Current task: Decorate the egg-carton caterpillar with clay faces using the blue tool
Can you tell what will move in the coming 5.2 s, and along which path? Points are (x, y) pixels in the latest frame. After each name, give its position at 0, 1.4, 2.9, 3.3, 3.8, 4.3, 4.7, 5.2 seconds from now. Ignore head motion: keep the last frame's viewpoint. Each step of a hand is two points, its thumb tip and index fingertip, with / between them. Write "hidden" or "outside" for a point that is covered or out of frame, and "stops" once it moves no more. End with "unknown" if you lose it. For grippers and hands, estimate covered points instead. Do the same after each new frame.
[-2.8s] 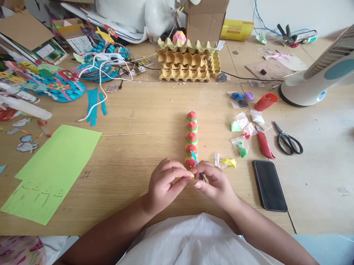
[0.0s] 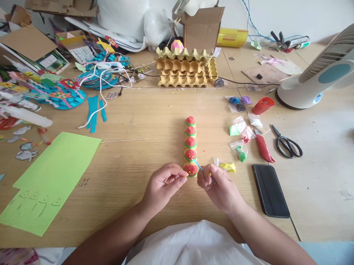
blue plastic sculpting tool: (201, 169) (197, 167) (200, 174) stops
tiny yellow clay strip: (188, 175) (190, 178) hidden hidden (193, 187) stops
left hand: (186, 174)/(188, 174) (186, 177)/(190, 177) (192, 186)/(196, 179) (197, 189)/(198, 185) (192, 184)/(196, 184) (192, 184)/(195, 184) (193, 185)/(195, 181) (192, 184)/(195, 183)
right hand: (212, 163)/(210, 181) (204, 171)/(197, 174) (198, 181)/(203, 196) (194, 185)/(195, 194) (195, 183)/(194, 189) (196, 182)/(194, 189) (193, 184)/(194, 188) (194, 185)/(194, 187)

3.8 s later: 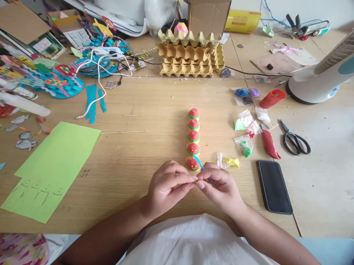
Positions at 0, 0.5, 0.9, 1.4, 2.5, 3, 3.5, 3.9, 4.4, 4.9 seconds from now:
right hand: (198, 178)/(197, 183) (199, 176)/(197, 183) (196, 178)/(197, 182) (197, 179)/(197, 181) (204, 170)/(197, 177) (195, 182)/(195, 181) stops

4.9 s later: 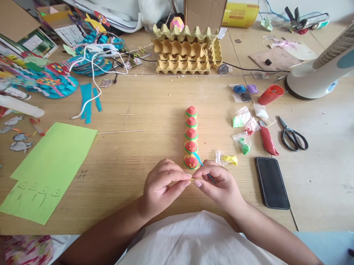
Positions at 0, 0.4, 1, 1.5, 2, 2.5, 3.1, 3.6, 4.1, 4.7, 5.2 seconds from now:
blue plastic sculpting tool: (202, 165) (207, 156) (202, 144) (202, 143) (203, 144) (204, 143) (207, 143) (207, 143) (206, 144) (212, 137) (213, 144)
tiny yellow clay strip: (191, 180) (192, 166) (190, 153) stops
left hand: (188, 175)/(192, 176) (184, 165)/(191, 160) (186, 151)/(187, 149) (187, 150)/(187, 149) (188, 150)/(188, 149) (188, 151)/(188, 149) (187, 150)/(188, 149) (186, 150)/(188, 142) (187, 150)/(189, 143) (184, 150)/(187, 144) (182, 155)/(184, 153)
right hand: (194, 178)/(194, 177) (200, 162)/(200, 165) (196, 150)/(195, 151) (195, 149)/(194, 150) (195, 149)/(195, 150) (196, 148)/(197, 150) (198, 146)/(198, 148) (198, 148)/(197, 147) (198, 148)/(197, 147) (216, 140)/(215, 138) (227, 141)/(219, 145)

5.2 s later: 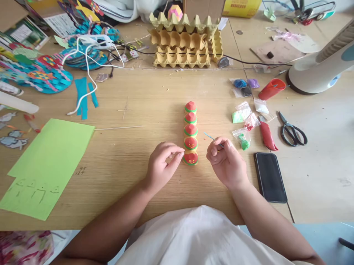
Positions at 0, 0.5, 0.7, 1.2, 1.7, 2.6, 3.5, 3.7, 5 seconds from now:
blue plastic sculpting tool: (213, 139) (196, 156) (193, 158) (196, 163) (200, 157) (201, 158) (197, 160) (199, 158) (196, 161)
left hand: (181, 151)/(184, 149) (189, 165)/(190, 161) (187, 164)/(190, 165) (187, 169)/(192, 172) (183, 164)/(191, 166) (184, 163)/(192, 164) (188, 164)/(191, 165) (187, 164)/(190, 162) (188, 166)/(193, 163)
right hand: (227, 136)/(218, 141) (211, 158)/(195, 157) (207, 164)/(191, 161) (192, 176)/(191, 175) (200, 163)/(198, 170) (203, 158)/(199, 171) (192, 168)/(188, 166) (197, 163)/(195, 169) (199, 161)/(193, 174)

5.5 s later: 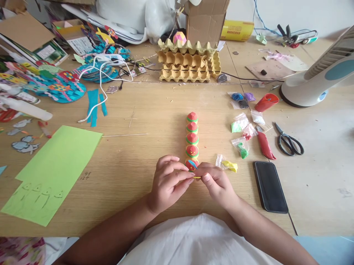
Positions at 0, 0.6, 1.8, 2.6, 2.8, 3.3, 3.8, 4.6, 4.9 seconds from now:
right hand: (202, 173)/(191, 180) (194, 177)/(192, 179) (196, 175)/(194, 176) (196, 171)/(196, 175) (195, 173)/(196, 181) (194, 176)/(193, 177) (195, 173)/(193, 178) (196, 172)/(193, 182) (194, 175)/(191, 179)

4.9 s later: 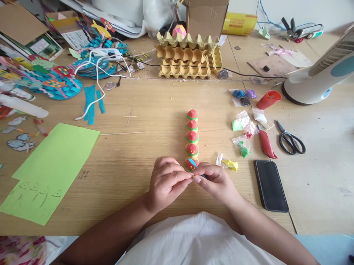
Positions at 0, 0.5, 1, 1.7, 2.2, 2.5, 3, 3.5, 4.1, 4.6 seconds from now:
blue plastic sculpting tool: (195, 166) (198, 163) (198, 164) (197, 164) (197, 164) (194, 167) (198, 161) (202, 162) (196, 167) (194, 164)
longer yellow clay strip: (192, 177) (193, 176) (194, 177) (193, 177) (195, 176) (196, 177) (198, 174) (198, 171) (195, 174) (193, 174)
right hand: (194, 174)/(191, 178) (197, 171)/(197, 177) (197, 172)/(199, 177) (197, 171)/(197, 179) (199, 169)/(193, 176) (194, 178)/(189, 177) (201, 167)/(199, 174) (199, 171)/(199, 169) (199, 169)/(195, 182) (196, 172)/(192, 179)

